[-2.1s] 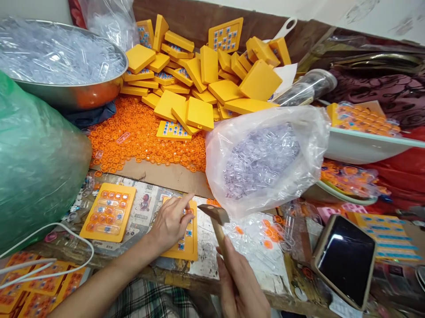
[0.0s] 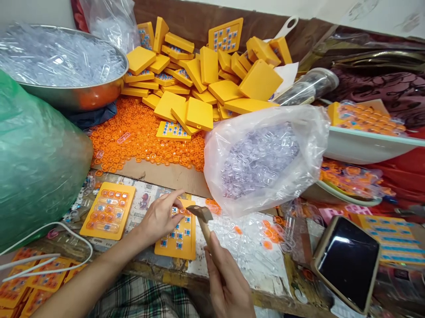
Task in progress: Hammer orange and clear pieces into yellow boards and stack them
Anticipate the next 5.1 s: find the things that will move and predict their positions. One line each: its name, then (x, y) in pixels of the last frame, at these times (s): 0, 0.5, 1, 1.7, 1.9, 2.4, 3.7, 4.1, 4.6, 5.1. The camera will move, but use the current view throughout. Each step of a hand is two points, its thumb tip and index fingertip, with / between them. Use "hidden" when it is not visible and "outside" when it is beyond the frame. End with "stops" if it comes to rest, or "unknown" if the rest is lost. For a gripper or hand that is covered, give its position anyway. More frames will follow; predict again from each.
hammer with wooden handle: (208, 236) (205, 234) (201, 235) (213, 236) (203, 234) (197, 233) (203, 233) (187, 233) (213, 234) (217, 236)
left hand: (180, 213)/(184, 192) (181, 212)/(183, 186) (181, 215)/(182, 183) (173, 190)/(179, 183) (172, 209)/(181, 197) (172, 208)/(178, 193) (163, 202)/(169, 189) (166, 208)/(174, 192) (172, 188)/(178, 180) (182, 179)/(187, 182)
right hand: (209, 257)/(209, 229) (209, 256)/(207, 226) (208, 257)/(201, 227) (211, 253)/(215, 227) (203, 252)/(204, 226) (202, 251)/(197, 223) (202, 249)/(205, 224) (194, 249)/(186, 222) (208, 250)/(212, 225) (215, 255)/(221, 231)

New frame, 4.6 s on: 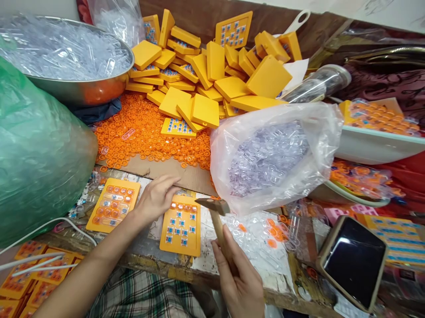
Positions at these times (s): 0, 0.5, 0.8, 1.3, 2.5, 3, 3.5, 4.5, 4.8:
hammer with wooden handle: (220, 232) (223, 235) (224, 241) (214, 243) (232, 246) (225, 245) (205, 249) (230, 249) (226, 250)
left hand: (178, 186)/(184, 178) (187, 177)/(192, 180) (195, 215)/(201, 201) (195, 219)/(200, 204) (193, 167)/(197, 168) (189, 179)/(194, 178) (182, 222)/(189, 205) (195, 179)/(197, 184) (187, 190)/(195, 183)
right hand: (214, 248)/(219, 224) (221, 253)/(228, 230) (222, 262)/(228, 238) (220, 267)/(217, 240) (225, 263)/(234, 241) (220, 261)/(228, 239) (210, 272)/(210, 244) (223, 265)/(233, 242) (219, 266)/(229, 243)

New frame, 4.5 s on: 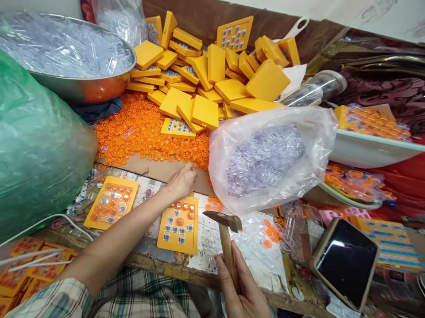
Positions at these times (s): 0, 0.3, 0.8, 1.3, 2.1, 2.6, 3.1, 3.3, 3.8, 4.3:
hammer with wooden handle: (226, 247) (223, 248) (217, 250) (221, 251) (210, 252) (198, 260) (211, 251) (219, 257) (214, 259) (197, 259)
left hand: (193, 178)/(195, 184) (185, 189)/(194, 182) (179, 217)/(184, 217) (186, 216)/(190, 219) (156, 214)/(164, 208) (165, 227)/(175, 212) (168, 169)/(174, 167) (174, 165)/(179, 167) (177, 218)/(187, 205) (173, 229)/(181, 211)
right hand: (219, 263)/(229, 241) (215, 264)/(225, 242) (212, 269)/(220, 244) (214, 268)/(222, 246) (206, 271)/(213, 246) (200, 278)/(198, 251) (208, 274)/(213, 248) (214, 273)/(220, 249) (211, 279)/(217, 255) (202, 284)/(199, 254)

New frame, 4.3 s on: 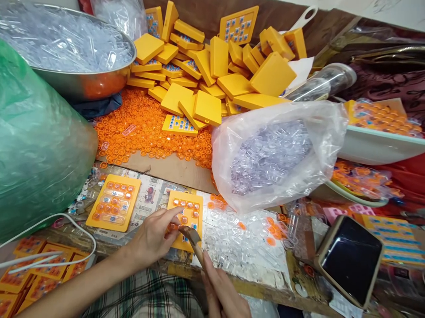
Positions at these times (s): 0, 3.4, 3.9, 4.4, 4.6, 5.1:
hammer with wooden handle: (201, 258) hidden (292, 260) (288, 257) stops
left hand: (176, 229)/(184, 210) (167, 228)/(162, 211) (167, 256)/(179, 194) (169, 255)/(184, 195) (170, 255)/(184, 196) (184, 220)/(176, 190)

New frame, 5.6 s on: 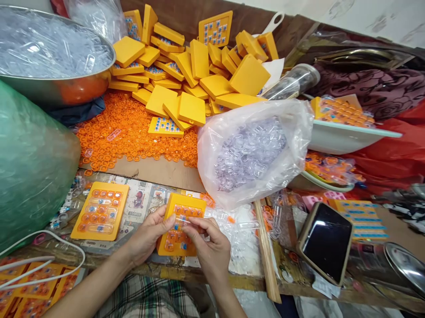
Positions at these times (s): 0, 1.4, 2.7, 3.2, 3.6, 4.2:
clear plastic strip: (184, 221) (180, 219) (176, 222) (174, 215) (177, 216) (181, 220)
left hand: (178, 216)/(185, 206) (174, 212)/(176, 208) (183, 244)/(165, 213) (184, 237)/(169, 212) (187, 241)/(173, 213) (191, 247)/(177, 217)
right hand: (185, 226)/(187, 220) (244, 223)/(238, 214) (186, 244)/(198, 243) (252, 215)/(245, 207) (224, 184)/(222, 183) (256, 181)/(254, 172)

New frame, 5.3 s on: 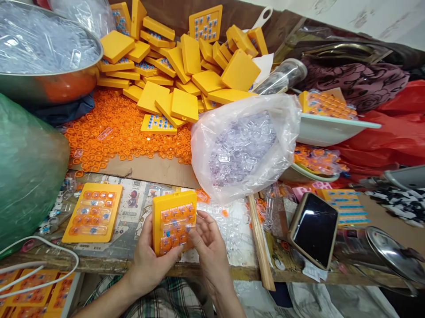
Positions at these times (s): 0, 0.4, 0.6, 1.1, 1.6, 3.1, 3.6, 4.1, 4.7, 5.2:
yellow board with blue squares and orange discs: (175, 223) (174, 230) (176, 230) (177, 226) (179, 228) (184, 231) (187, 234) (167, 227) (89, 211) (82, 212)
left hand: (181, 241)/(163, 216) (181, 245)/(164, 220) (182, 246)/(166, 219) (183, 244)/(167, 215) (181, 244)/(165, 214) (189, 247)/(181, 216) (174, 234)/(179, 215) (150, 224)/(154, 209) (85, 205)/(70, 185) (136, 218)/(129, 197)
right hand: (189, 225)/(194, 212) (191, 231)/(192, 211) (196, 234)/(197, 225) (196, 235)/(200, 231) (193, 231)/(199, 225) (199, 236)/(192, 228) (183, 236)/(202, 215) (161, 228)/(178, 195) (130, 173)/(133, 142) (174, 102)/(179, 92)

